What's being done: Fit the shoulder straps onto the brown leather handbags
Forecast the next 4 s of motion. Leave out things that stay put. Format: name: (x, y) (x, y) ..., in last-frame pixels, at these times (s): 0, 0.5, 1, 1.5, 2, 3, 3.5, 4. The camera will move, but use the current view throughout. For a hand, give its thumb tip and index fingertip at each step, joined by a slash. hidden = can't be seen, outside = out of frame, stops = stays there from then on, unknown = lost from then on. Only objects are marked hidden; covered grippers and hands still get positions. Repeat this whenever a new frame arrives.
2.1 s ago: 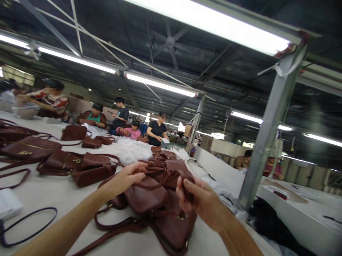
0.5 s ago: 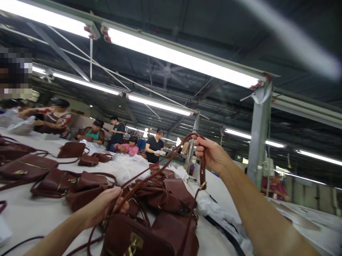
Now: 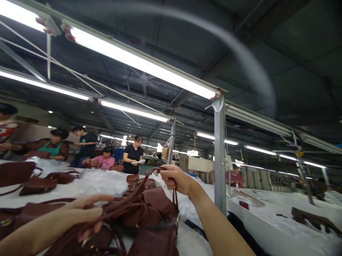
brown leather handbag with shoulder strap: (115, 245) (135, 191) (126, 235) (117, 248) (123, 245) outside outside outside
left hand: (114, 196)/(120, 192) (118, 178)/(110, 183) (117, 233)/(118, 228) (123, 222)/(118, 226) (121, 224)/(117, 226) (130, 237)/(130, 232) (131, 239)/(137, 231) (127, 249)/(129, 254)
right hand: (159, 175)/(162, 174) (151, 209)/(150, 207) (135, 222)/(137, 215) (140, 223)/(139, 215) (134, 229)/(133, 219) (127, 238)/(130, 225) (131, 235)/(136, 229) (135, 249)/(143, 239)

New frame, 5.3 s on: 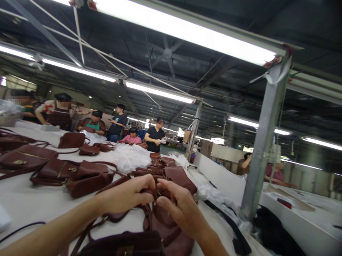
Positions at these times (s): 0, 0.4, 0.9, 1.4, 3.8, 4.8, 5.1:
brown leather handbag with shoulder strap: (124, 245) (120, 247) (130, 248) (139, 230) (161, 218) (156, 234) (156, 240)
left hand: (148, 199)/(149, 197) (151, 191)/(146, 197) (109, 210)/(97, 221) (117, 209)/(124, 196) (158, 213)/(155, 214) (160, 211)/(151, 219) (158, 214)/(161, 198)
right hand: (159, 199)/(155, 189) (161, 190)/(172, 204) (185, 193)/(192, 209) (172, 192)/(181, 205) (166, 223)/(167, 214) (156, 222)/(156, 216) (158, 216)/(162, 212)

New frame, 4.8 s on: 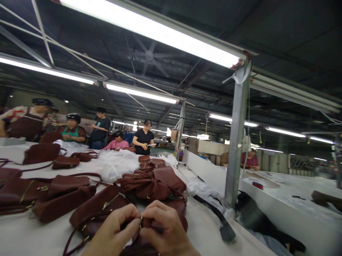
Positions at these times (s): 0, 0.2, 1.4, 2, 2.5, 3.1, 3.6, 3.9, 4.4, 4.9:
brown leather handbag with shoulder strap: (139, 245) (138, 252) (109, 252) (95, 250) (101, 253) (107, 243) (113, 247) (128, 238) outside (95, 255)
left hand: (143, 219)/(133, 230) (141, 223)/(144, 204) (134, 198)/(134, 202) (124, 209)/(125, 211) (122, 211)/(122, 215) (119, 210)/(117, 218) (110, 201)/(114, 207) (81, 184)/(87, 189) (113, 178)/(111, 188) (95, 192)/(101, 196)
right hand: (139, 231)/(138, 225) (141, 224)/(146, 219) (175, 175)/(174, 202) (194, 158)/(189, 159) (179, 151)/(172, 152) (162, 167)/(163, 168) (141, 215)/(135, 218) (168, 224)/(166, 228) (114, 204)/(114, 199) (139, 227)/(134, 226)

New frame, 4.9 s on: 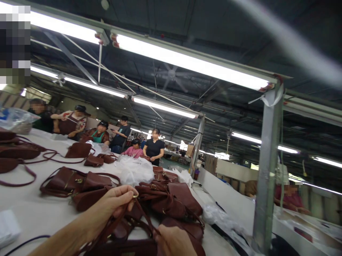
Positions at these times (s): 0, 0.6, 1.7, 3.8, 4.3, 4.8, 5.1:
brown leather handbag with shoulder strap: (128, 248) outside (115, 250) (120, 252) (119, 245) (106, 245) (95, 248)
left hand: (137, 191)/(137, 196) (133, 205)/(137, 198) (113, 212)/(112, 224) (125, 220)/(123, 231) (128, 202)/(118, 217) (123, 188)/(115, 204) (125, 195)/(117, 203)
right hand: (160, 237)/(155, 235) (129, 206)/(126, 199) (133, 213)/(131, 206) (153, 231)/(151, 232) (147, 236)/(146, 237) (140, 234)/(139, 240) (149, 232)/(149, 233)

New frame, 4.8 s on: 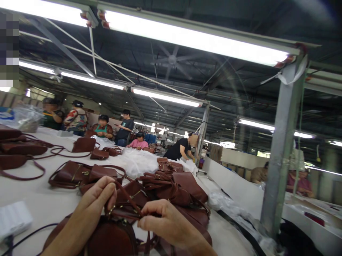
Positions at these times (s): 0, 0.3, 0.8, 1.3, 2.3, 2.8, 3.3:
brown leather handbag with shoulder strap: (104, 238) (92, 241) (100, 233) (107, 236) (107, 228) (121, 225) (126, 248)
left hand: (119, 180)/(114, 196) (123, 186)/(115, 194) (135, 166)/(123, 180) (151, 183)/(140, 190) (129, 167)/(122, 179) (152, 163)/(145, 174) (120, 161)/(131, 168)
right hand: (141, 225)/(140, 231) (151, 223)/(151, 224) (143, 211)/(143, 216) (131, 248)/(135, 250) (155, 238)/(154, 239) unknown

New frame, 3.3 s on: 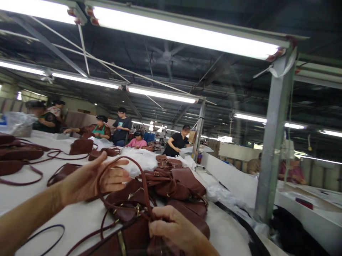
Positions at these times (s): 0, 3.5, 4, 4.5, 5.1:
brown leather handbag with shoulder strap: (126, 242) (139, 185) (138, 182) (144, 176) (152, 187)
left hand: (117, 161)/(128, 167) (135, 181)/(136, 185) unknown
right hand: (151, 232)/(152, 237) (159, 135)/(167, 142) (168, 142)/(177, 147) (155, 150)/(161, 158) (157, 164)/(160, 173)

